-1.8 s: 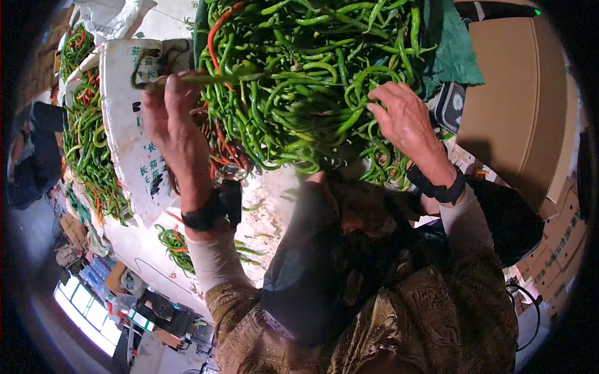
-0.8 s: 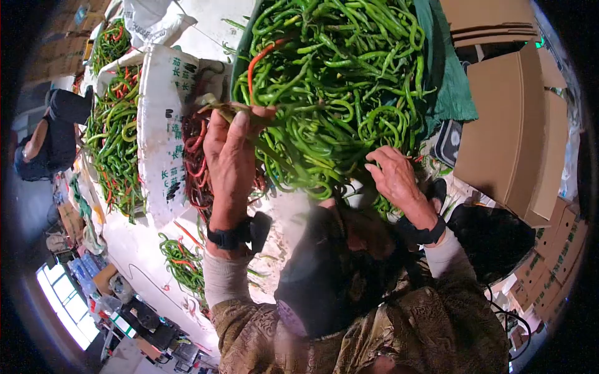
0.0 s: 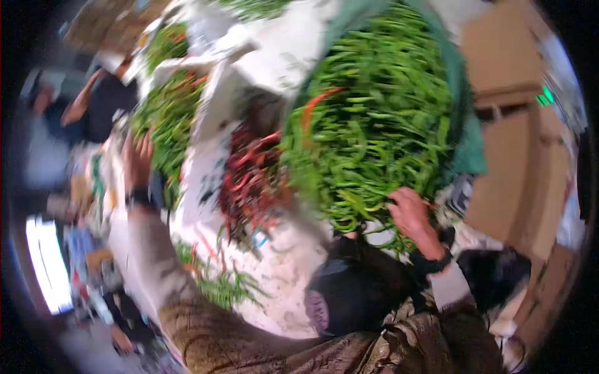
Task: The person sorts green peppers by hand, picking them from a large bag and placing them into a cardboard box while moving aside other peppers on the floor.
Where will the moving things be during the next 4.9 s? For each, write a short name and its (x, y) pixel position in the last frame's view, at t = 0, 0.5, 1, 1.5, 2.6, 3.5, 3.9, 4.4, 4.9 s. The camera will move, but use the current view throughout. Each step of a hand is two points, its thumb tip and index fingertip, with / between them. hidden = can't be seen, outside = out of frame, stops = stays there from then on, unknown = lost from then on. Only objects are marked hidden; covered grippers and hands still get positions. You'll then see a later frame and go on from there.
flattened cardboard box: (491, 51) (491, 51) (502, 42) (506, 48) (480, 31) (172, 42) (220, 49) (223, 45) (38, 112)
left hand: (132, 141)/(137, 129) (421, 108)/(421, 103) (544, 89)/(527, 60) (548, 88)/(528, 69) (461, 9)/(454, 6) (178, 69)/(164, 63) (186, 60)/(177, 63) (211, 73)/(193, 70) (245, 47)/(234, 23)
right hand: (390, 208)/(391, 200) (465, 272)/(470, 253) (531, 273)/(539, 256) (538, 277)/(546, 258) (526, 272)/(528, 261) (458, 265)/(457, 254) (457, 257)/(455, 245) (447, 258)/(446, 248) (443, 266)/(442, 254)

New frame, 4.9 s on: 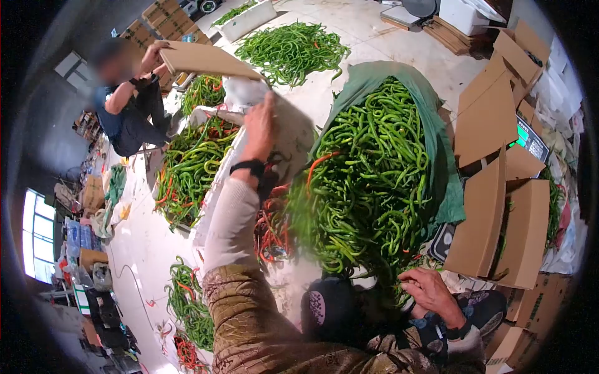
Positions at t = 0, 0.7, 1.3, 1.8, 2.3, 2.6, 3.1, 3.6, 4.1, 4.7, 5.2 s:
left hand: (269, 114)/(264, 94) (299, 87)/(298, 76) (303, 252)/(305, 246) (316, 301)/(320, 293) (317, 273)/(320, 263) (309, 256)/(311, 245) (322, 272)/(324, 262) (342, 242)/(352, 230) (346, 232)/(356, 222) (342, 237)/(344, 232) (349, 225)/(353, 215)
right hand: (404, 286)/(404, 277) (379, 299)/(378, 290) (385, 310)/(383, 301) outside unknown

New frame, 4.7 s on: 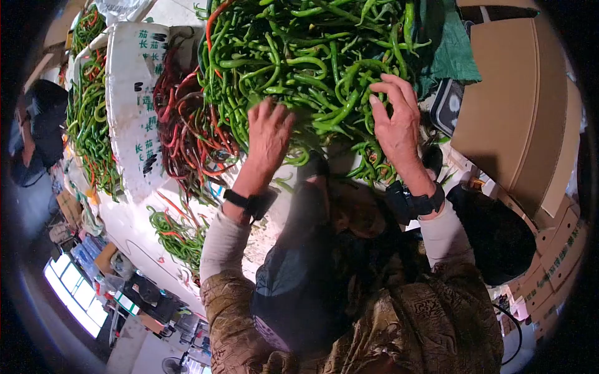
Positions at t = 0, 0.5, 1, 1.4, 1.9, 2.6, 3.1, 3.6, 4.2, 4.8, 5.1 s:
curved light green pepper: (316, 62) (316, 62) (316, 62) (316, 65) (345, 65) (346, 145) hidden hidden hidden hidden hidden
slender green pepper: hidden hidden hidden hidden hidden hidden hidden hidden hidden (226, 110) (208, 126)
left hand: (288, 123)/(289, 114) (294, 97)/(297, 80) (288, 108)/(291, 98) (286, 115)/(289, 97) (273, 130)/(272, 113) (284, 113)/(287, 99) (325, 66)/(319, 60) (65, 155)/(73, 151) (240, 121)/(226, 115) (234, 128)/(233, 123) (218, 150)/(213, 139)
right hand: (376, 99)/(379, 87) (336, 101)/(329, 81) (331, 87)/(333, 82) (329, 72)/(337, 69) (366, 82)/(371, 86) (356, 154)/(360, 150) (371, 150)/(373, 143) (348, 168)/(350, 159) (359, 177)/(360, 170) (361, 174)/(361, 169) (368, 163)/(372, 155)

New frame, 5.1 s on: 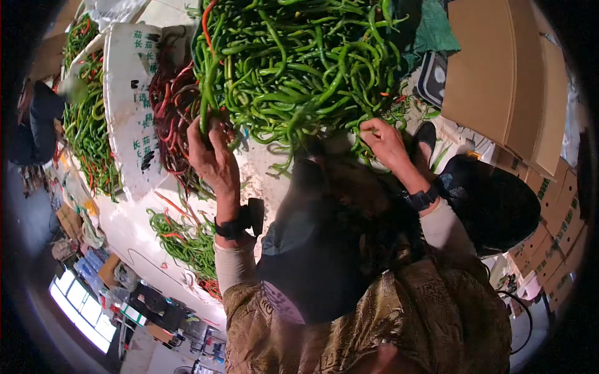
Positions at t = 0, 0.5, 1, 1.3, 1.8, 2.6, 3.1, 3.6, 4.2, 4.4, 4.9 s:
bunch of green peppers: hidden (315, 96) (287, 83) (251, 64) (199, 8) (468, 203) (456, 181) (464, 161) (445, 173) (425, 170) (423, 138)
long hooked green pepper: hidden hidden hidden hidden outside (578, 137) (565, 132) hidden hidden hidden hidden
long green pepper with curled tip: hidden hidden hidden hidden hidden hidden hidden hidden (476, 136) (460, 132) (476, 145)
left hand: (216, 120)/(212, 111) (323, 111)/(321, 91) (302, 101)/(304, 75) (273, 85)/(272, 42) (226, 23)/outside (475, 227)/(459, 191) (468, 201)/(469, 131) (470, 181)/(470, 127) (455, 165)/(488, 116) (437, 157)/(480, 108) (430, 107)/(463, 85)
right hand: (362, 134)/(365, 127) (367, 128)/(370, 120) (364, 129)/(361, 123) (363, 134)/(359, 125) (365, 147)/(362, 135) (577, 206)/(568, 119) (566, 187)/(549, 182) unknown

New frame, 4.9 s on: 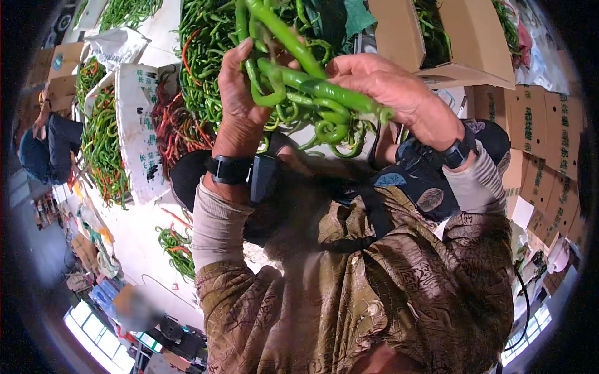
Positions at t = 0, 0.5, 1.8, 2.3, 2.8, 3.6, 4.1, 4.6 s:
bunch of green peppers: (260, 61) (270, 51) (269, 57) (274, 61) (269, 46) (303, 53) (314, 43) (294, 39)
long green pepper with curled tip: (295, 47) (345, 44) (419, 3) (425, 5) hidden hidden hidden hidden
long curved green pepper: hidden hidden hidden hidden (259, 12) outside outside outside
left hand: (238, 42)/(280, 25) (246, 37)/(275, 33) (257, 40)/(279, 40) (255, 40)/(280, 39) (270, 38)/(286, 36) (323, 73)/(304, 50) (330, 75)/(306, 49) (311, 59)/(301, 45)
right hand: (324, 81)/(320, 89) (357, 71)/(348, 74) (430, 34)/(408, 33) (440, 33)/(425, 31) (402, 34)/(397, 23) (322, 18)/(332, 11) outside/(359, 5) (385, 4)/(403, 8)

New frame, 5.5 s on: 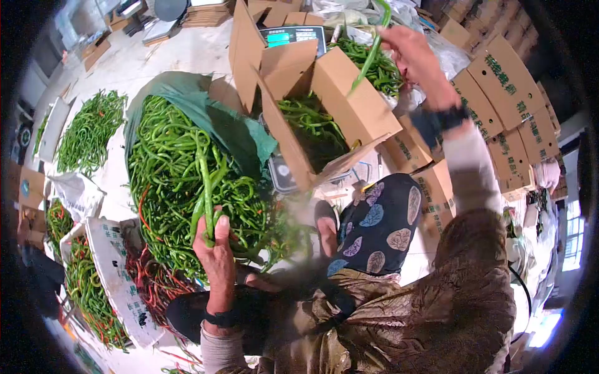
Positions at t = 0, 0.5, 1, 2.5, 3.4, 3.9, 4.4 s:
bunch of green peppers: (208, 201) (231, 218) (227, 212) (194, 216) (203, 212) (201, 213) (227, 209)
pair of green peppers: (212, 214) (214, 221) (244, 131) (232, 214) (264, 181) (261, 196) (252, 208)
left hand: (223, 216)/(222, 210) (246, 224)/(231, 214) (237, 227)/(231, 216) (187, 213)/(205, 203) (202, 215)/(216, 203) (202, 217)/(213, 199) (234, 211)/(239, 208)
right hand: (375, 36)/(381, 43) (254, 176)/(250, 161) (235, 113)/(229, 119) (246, 236)/(237, 228) (261, 181)/(250, 178) (259, 203)/(253, 195) (250, 221)/(248, 206)

